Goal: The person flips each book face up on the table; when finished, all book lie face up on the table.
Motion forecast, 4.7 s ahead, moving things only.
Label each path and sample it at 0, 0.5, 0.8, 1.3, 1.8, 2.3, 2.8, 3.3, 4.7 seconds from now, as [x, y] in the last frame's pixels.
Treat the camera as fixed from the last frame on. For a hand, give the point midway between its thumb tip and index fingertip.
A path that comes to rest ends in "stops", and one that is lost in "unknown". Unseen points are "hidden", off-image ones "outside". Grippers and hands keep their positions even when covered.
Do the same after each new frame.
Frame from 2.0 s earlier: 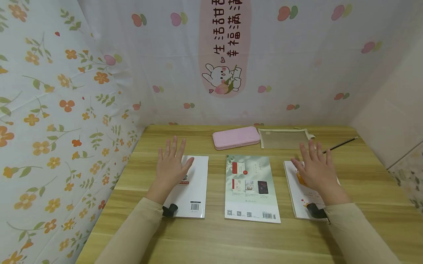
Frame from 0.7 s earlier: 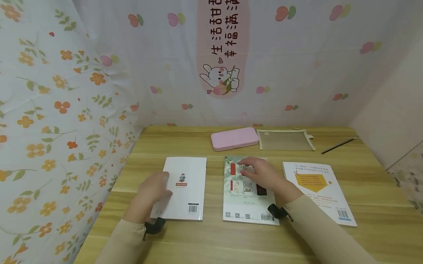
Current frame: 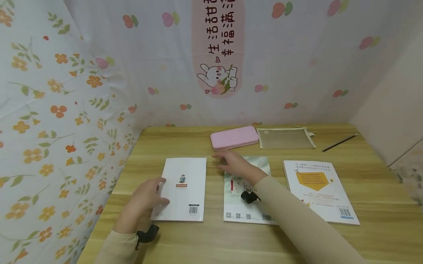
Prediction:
paperback with red flower-field cover and white back: [182, 188] [182, 188] [181, 188] [181, 188] [182, 188] [184, 186] [179, 180] [177, 169] [175, 155]
left hand: [168, 193] [167, 199] [165, 205] [164, 206] [162, 206] [167, 206] [157, 200] [150, 186] [139, 167]
right hand: [217, 163] [208, 164] [207, 167] [206, 166] [206, 165] [210, 163] [212, 162] [213, 161] [215, 145]

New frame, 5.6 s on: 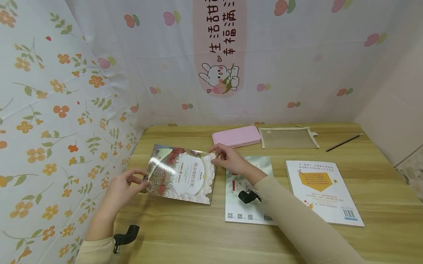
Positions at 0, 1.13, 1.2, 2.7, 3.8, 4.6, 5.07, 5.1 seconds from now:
paperback with red flower-field cover and white back: [180, 174] [185, 188] [185, 188] [184, 187] [183, 185] stops
left hand: [150, 180] [155, 198] [154, 194] [158, 181] [158, 191] [158, 196] [161, 201] [161, 201]
right hand: [212, 156] [212, 178] [213, 180] [217, 188] [216, 171] [211, 165] stops

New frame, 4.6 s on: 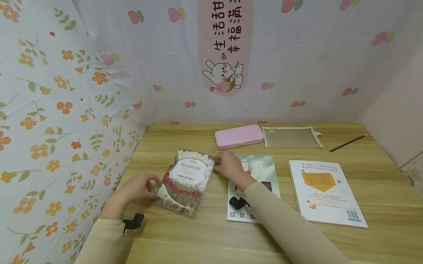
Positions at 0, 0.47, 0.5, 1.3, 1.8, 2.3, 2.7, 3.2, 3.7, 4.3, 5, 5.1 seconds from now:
left hand: [161, 194] [163, 199] [163, 199] [192, 186] [210, 191] [223, 194] [232, 201] [236, 209] [236, 209] [233, 214] [227, 210] [226, 208]
right hand: [213, 164] [211, 163] [211, 163] [242, 163] [262, 160] [273, 159] [276, 160] [277, 163] [275, 163] [277, 164] [278, 161] [279, 160]

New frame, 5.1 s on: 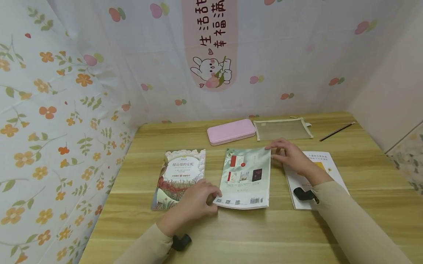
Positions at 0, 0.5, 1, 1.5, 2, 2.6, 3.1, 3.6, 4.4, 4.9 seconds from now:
white magazine with dark blue picture and pale green back: [245, 178] [244, 170] [242, 160] [240, 152] [241, 156] [241, 168] [245, 179] stops
left hand: [220, 204] [216, 194] [211, 183] [206, 176] [203, 174] [208, 181] [217, 203] [219, 208] [213, 175] [213, 174]
right hand: [270, 153] [275, 148] [279, 140] [278, 135] [276, 139] [273, 152] [270, 155] [268, 160] [275, 183] [277, 191]

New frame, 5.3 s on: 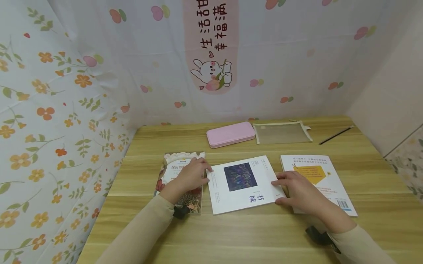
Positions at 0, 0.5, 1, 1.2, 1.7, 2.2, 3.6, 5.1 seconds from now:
left hand: [213, 177] [212, 182] [211, 188] [211, 190] [212, 195] [216, 203] [240, 203] [290, 203]
right hand: [277, 193] [278, 187] [278, 181] [277, 179] [274, 172] [271, 166] [291, 162] [339, 166]

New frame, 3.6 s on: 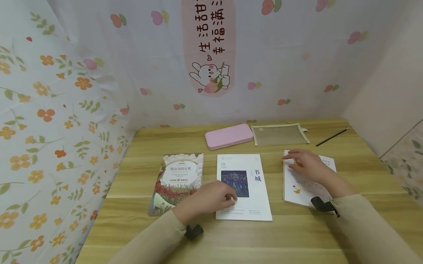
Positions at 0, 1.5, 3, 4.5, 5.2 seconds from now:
white children's book with orange bear cover: [312, 180] [313, 182] [310, 174] [302, 169] [307, 180]
left hand: [238, 204] [287, 203] [282, 197] [281, 186] [292, 205]
right hand: [289, 163] [336, 167] [338, 157] [325, 149] [323, 164]

